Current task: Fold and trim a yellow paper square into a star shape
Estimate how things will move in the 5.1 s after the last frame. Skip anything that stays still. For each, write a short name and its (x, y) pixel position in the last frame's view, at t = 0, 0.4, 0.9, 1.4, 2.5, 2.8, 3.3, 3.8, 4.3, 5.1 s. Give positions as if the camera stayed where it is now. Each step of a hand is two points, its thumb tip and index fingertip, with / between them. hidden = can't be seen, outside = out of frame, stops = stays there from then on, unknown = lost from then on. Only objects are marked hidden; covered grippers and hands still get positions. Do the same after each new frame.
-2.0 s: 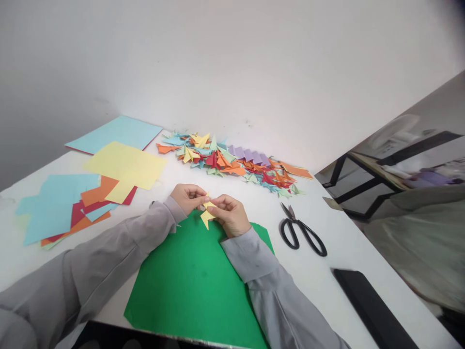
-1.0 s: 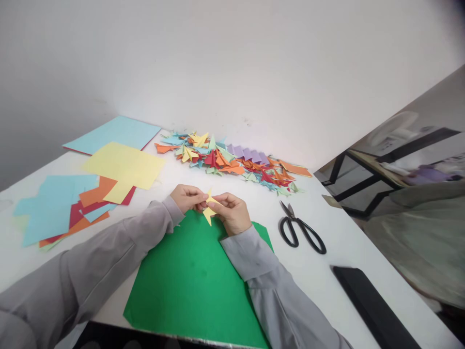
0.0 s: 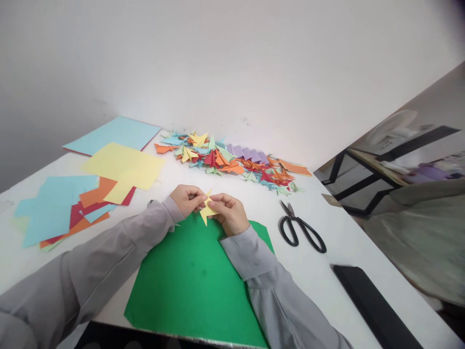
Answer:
small folded yellow paper: (207, 207) (206, 207) (207, 207) (207, 209) (207, 212) (205, 213) (203, 216) (205, 212) (207, 209) (208, 208)
left hand: (209, 198)/(207, 202) (208, 197)/(206, 201) (210, 198)/(206, 203) (213, 200)/(205, 204) (213, 197)/(205, 201) (212, 195)/(207, 195) (204, 195)/(209, 191) (210, 193)/(204, 201) stops
right hand: (208, 203)/(210, 201) (207, 202)/(207, 206) (204, 206)/(207, 209) (205, 207)/(208, 209) (204, 210)/(205, 212) (202, 212)/(205, 214) (199, 215)/(203, 217) (202, 211)/(204, 213) (205, 206)/(208, 209) (208, 202)/(209, 208)

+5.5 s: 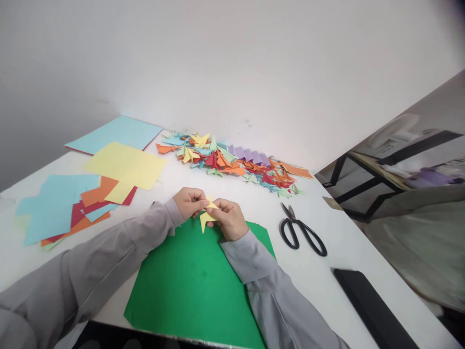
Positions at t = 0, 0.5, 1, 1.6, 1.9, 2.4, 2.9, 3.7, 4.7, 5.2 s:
small folded yellow paper: (208, 211) (207, 213) (206, 213) (206, 212) (210, 204) (215, 195) (215, 194) (212, 195) stops
left hand: (214, 203)/(205, 208) (216, 199)/(204, 206) (213, 200)/(206, 205) (215, 196)/(201, 203) (211, 190)/(200, 197) (213, 199)/(208, 198) (214, 199)/(207, 195) (213, 202)/(206, 197) (213, 203)/(206, 195) (213, 199)/(205, 190)
right hand: (206, 209)/(209, 212) (205, 208)/(205, 213) (202, 208)/(205, 214) (204, 207)/(205, 213) (212, 199)/(214, 200) (223, 192)/(216, 195) (213, 199)/(215, 201) (210, 200)/(211, 205) stops

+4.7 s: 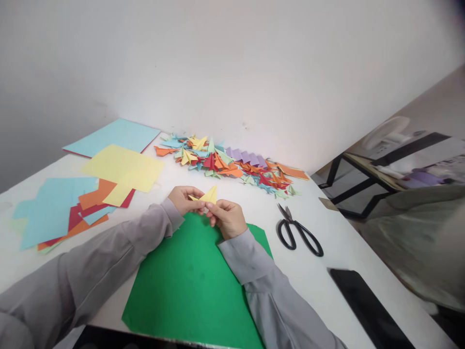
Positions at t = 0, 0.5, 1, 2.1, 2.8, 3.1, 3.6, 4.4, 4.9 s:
small folded yellow paper: (209, 197) (209, 196) (209, 196) (202, 189) (205, 190) (202, 198) (201, 197) (205, 202) (206, 201)
left hand: (212, 206)/(205, 198) (211, 201)/(203, 193) (209, 202)/(208, 196) (207, 194)/(203, 191) (211, 200)/(209, 198) (207, 194)/(205, 195) (206, 201)/(204, 192) (208, 204)/(207, 195) (209, 204)/(211, 197)
right hand: (206, 203)/(210, 210) (209, 201)/(211, 210) (215, 195)/(214, 204) (203, 209)/(203, 205) (205, 212)/(207, 210) (205, 215)/(201, 213) (205, 211)/(200, 211) (210, 204)/(215, 201) (209, 205)/(209, 201)

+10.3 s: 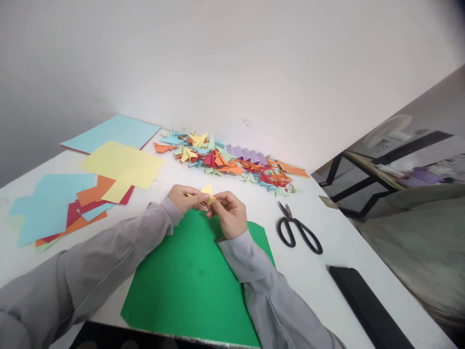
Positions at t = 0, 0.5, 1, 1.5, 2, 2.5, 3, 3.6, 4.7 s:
left hand: (211, 196)/(209, 198) (211, 200)/(210, 191) (212, 201)/(209, 197) (212, 200)/(208, 193) (212, 198)/(208, 196) (212, 205)/(208, 197) stops

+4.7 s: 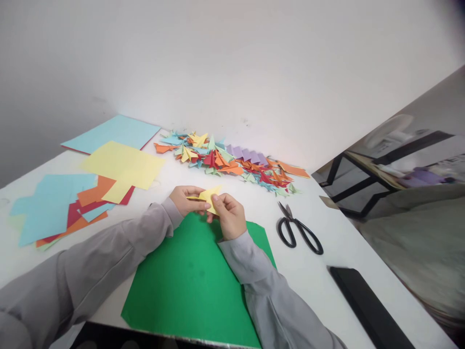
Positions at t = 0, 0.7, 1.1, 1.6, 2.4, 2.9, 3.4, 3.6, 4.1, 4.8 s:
small folded yellow paper: (209, 199) (209, 198) (209, 198) (209, 197) (208, 204) (208, 204) (205, 203) (205, 203) (201, 193) (199, 189)
left hand: (213, 206)/(210, 195) (212, 210)/(209, 196) (213, 212)/(209, 200) (216, 211)/(209, 201) (211, 209)/(209, 196) (209, 208)/(209, 194) (212, 206)/(207, 198) (211, 206)/(208, 198) (207, 194)/(201, 190) (206, 192)/(199, 187)

